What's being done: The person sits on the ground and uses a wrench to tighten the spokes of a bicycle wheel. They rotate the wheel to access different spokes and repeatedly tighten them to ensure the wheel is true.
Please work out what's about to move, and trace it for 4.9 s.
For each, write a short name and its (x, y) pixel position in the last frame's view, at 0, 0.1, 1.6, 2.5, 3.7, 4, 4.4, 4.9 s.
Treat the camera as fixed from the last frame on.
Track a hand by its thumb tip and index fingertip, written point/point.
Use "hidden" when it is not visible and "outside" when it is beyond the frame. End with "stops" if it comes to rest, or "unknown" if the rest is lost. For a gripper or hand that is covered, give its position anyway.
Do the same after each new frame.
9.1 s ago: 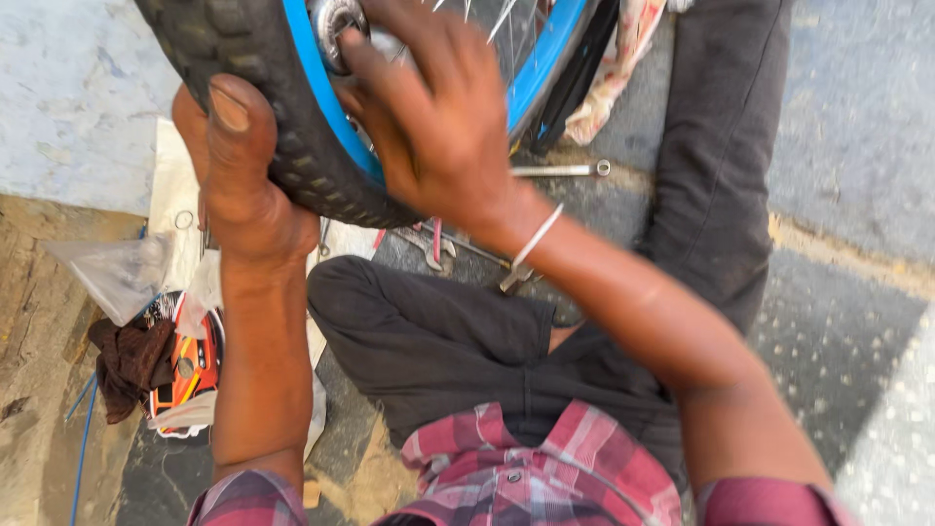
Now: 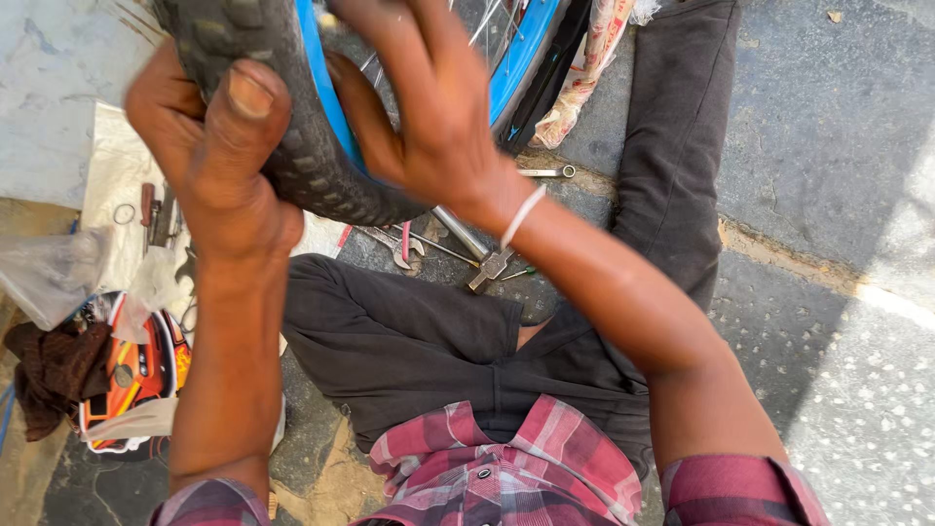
bicycle wheel with blue rim and black tire: (358, 88) (360, 93) (366, 93) (418, 117) (396, 112) (398, 115) (364, 133) (414, 123)
round metal spoke wrench: (330, 18) (339, 25) hidden (564, 228) (579, 209) hidden hidden hidden
left hand: (253, 89)/(258, 42) (266, 103)/(274, 55) outside/(278, 21) (411, 202)/(418, 201) (463, 202)/(434, 180) (453, 229)/(382, 179) (387, 231)/(281, 172) (471, 213)/(427, 184)
right hand: (341, 53)/(346, 8) (347, 77)/(349, 26) (443, 2)/outside (558, 235)/(563, 235) (571, 209)/(580, 211) outside/(669, 7) outside outside

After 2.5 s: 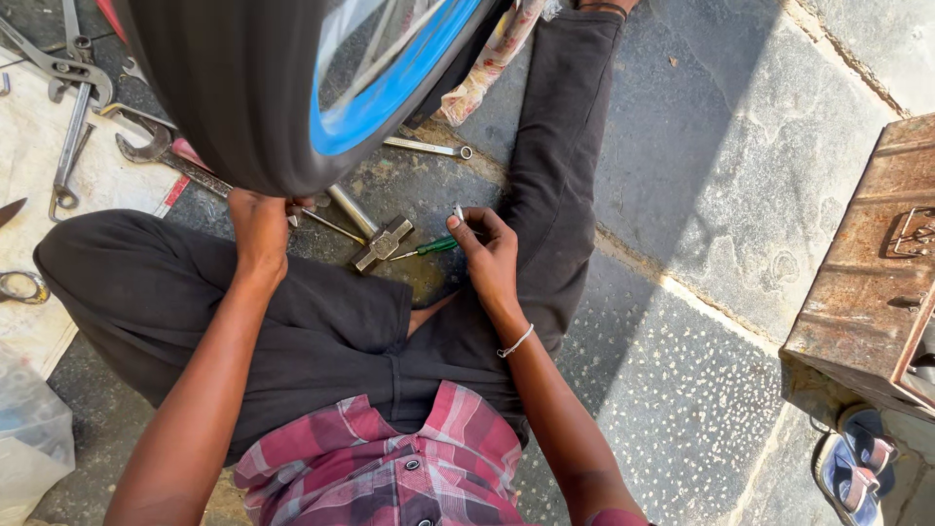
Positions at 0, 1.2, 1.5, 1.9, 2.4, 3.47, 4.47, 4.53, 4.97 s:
bicycle wheel with blue rim and black tire: (299, 80) (314, 65) (317, 69) (322, 77) (323, 83) hidden (330, 56) (336, 53) outside
round metal spoke wrench: (459, 215) (471, 197) hidden hidden hidden hidden (447, 72) (426, 97) (423, 41)
left hand: (285, 176)/(292, 177) (387, 176)/(350, 150) (372, 205)/(287, 140) (329, 196)/(209, 103) (382, 190)/(333, 154) unknown
right hand: (454, 220)/(456, 221) (467, 197)/(470, 200) (511, 4)/(555, 34) outside/(534, 15) outside/(543, 7) outside (444, 94)/(460, 74) (412, 127)/(434, 96) (392, 86)/(455, 3)

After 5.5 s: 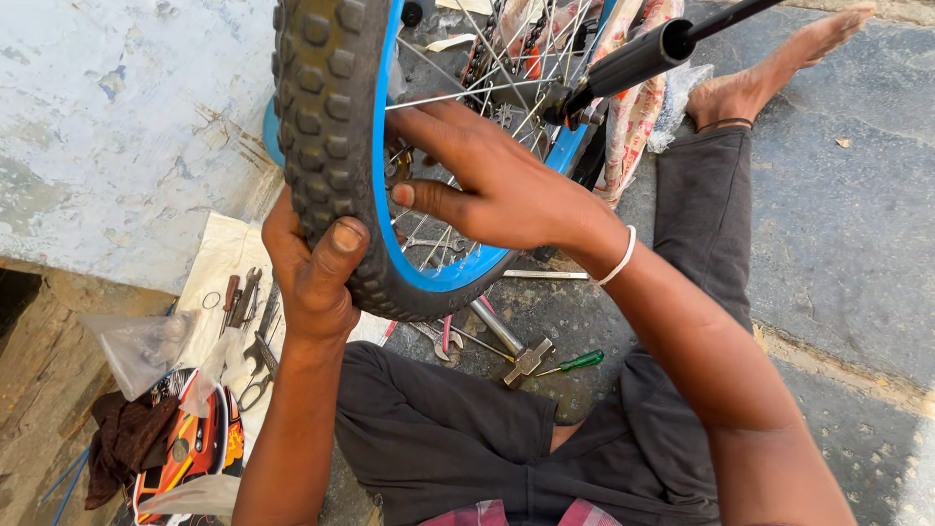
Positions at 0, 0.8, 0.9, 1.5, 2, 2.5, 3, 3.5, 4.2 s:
bicycle wheel with blue rim and black tire: (431, 131) (408, 148) (415, 147) (391, 157) (394, 166) (389, 170) (385, 173) (392, 170) (382, 172)
round metal spoke wrench: (420, 182) (384, 158) (391, 172) (381, 142) (381, 156) (378, 141) (417, 125) (369, 134) (366, 115)
left hand: (347, 230)/(356, 173) (338, 223)/(336, 161) (342, 227)/(336, 164) (312, 215)/(316, 162) (315, 217)/(336, 165) (312, 211)/(326, 157) (325, 231)/(282, 138) (292, 173)/(311, 125) (302, 185)/(320, 143)
right hand: (403, 203)/(383, 132) (400, 161)/(398, 145) (405, 175)/(408, 159) (390, 146)/(399, 113) (395, 166)/(393, 134) (389, 167)/(384, 126) (438, 135)/(431, 111) (383, 139)/(381, 80) (380, 136)/(381, 104)

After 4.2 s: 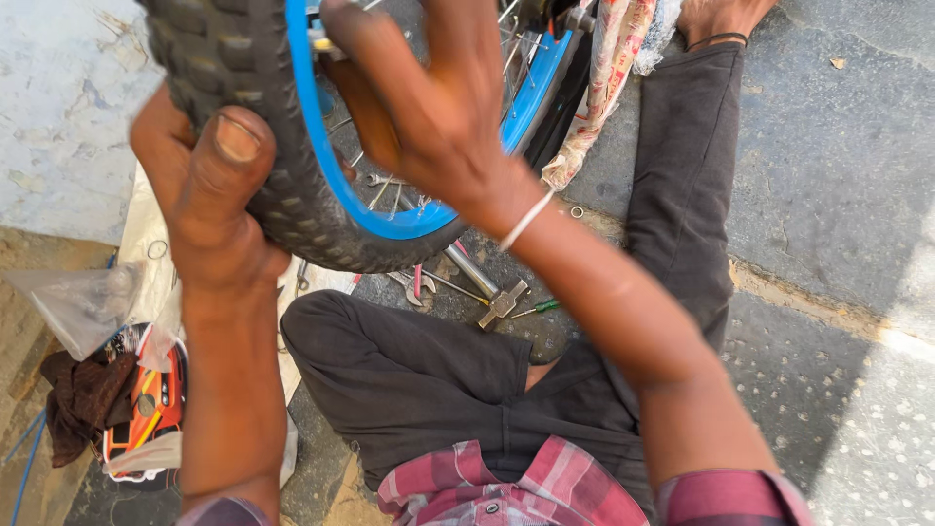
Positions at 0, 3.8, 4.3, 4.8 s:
bicycle wheel with blue rim and black tire: (351, 114) (350, 147) (350, 132) (442, 135)
round metal spoke wrench: (324, 37) (339, 95) (334, 83) (560, 189)
left hand: (243, 134)/(266, 75) (271, 154)/(295, 120) (268, 163)/(292, 111) (417, 44)/(407, 35)
right hand: (346, 66)/(343, 19) (358, 126)/(354, 65) (350, 112)/(350, 69) (556, 216)/(570, 192)

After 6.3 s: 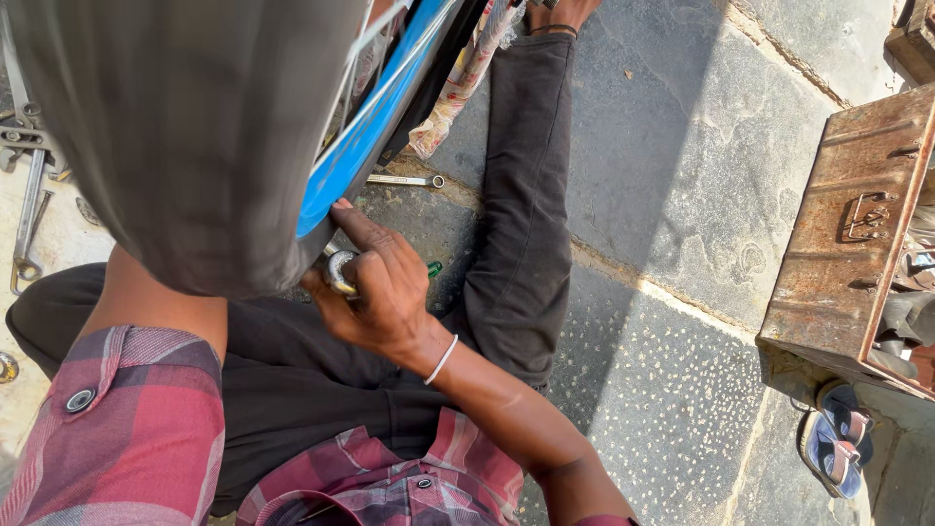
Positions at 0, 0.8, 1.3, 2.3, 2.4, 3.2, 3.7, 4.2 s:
bicycle wheel with blue rim and black tire: (241, 124) (226, 131) (225, 135) (225, 150) (241, 148) (342, 190) (323, 139) (299, 124)
round metal spoke wrench: (342, 272) (307, 280) (360, 245) (349, 275) (373, 264) (403, 126) (307, 32) (337, 80)
left hand: (262, 50)/(236, 44) (258, 75)/(234, 68) (237, 79)/(214, 72) (250, 110)/(229, 98) (263, 119)/(242, 107) (273, 280)/(216, 168) (177, 193)/(198, 49) (163, 208)/(169, 45)
right hand: (302, 268)/(353, 266) (219, 309)/(324, 270) (323, 252)/(365, 246) (316, 280)/(352, 275) (355, 273)/(372, 270) (377, 156)/(433, 115) (309, 88)/(331, 7) (324, 88)/(331, 16)

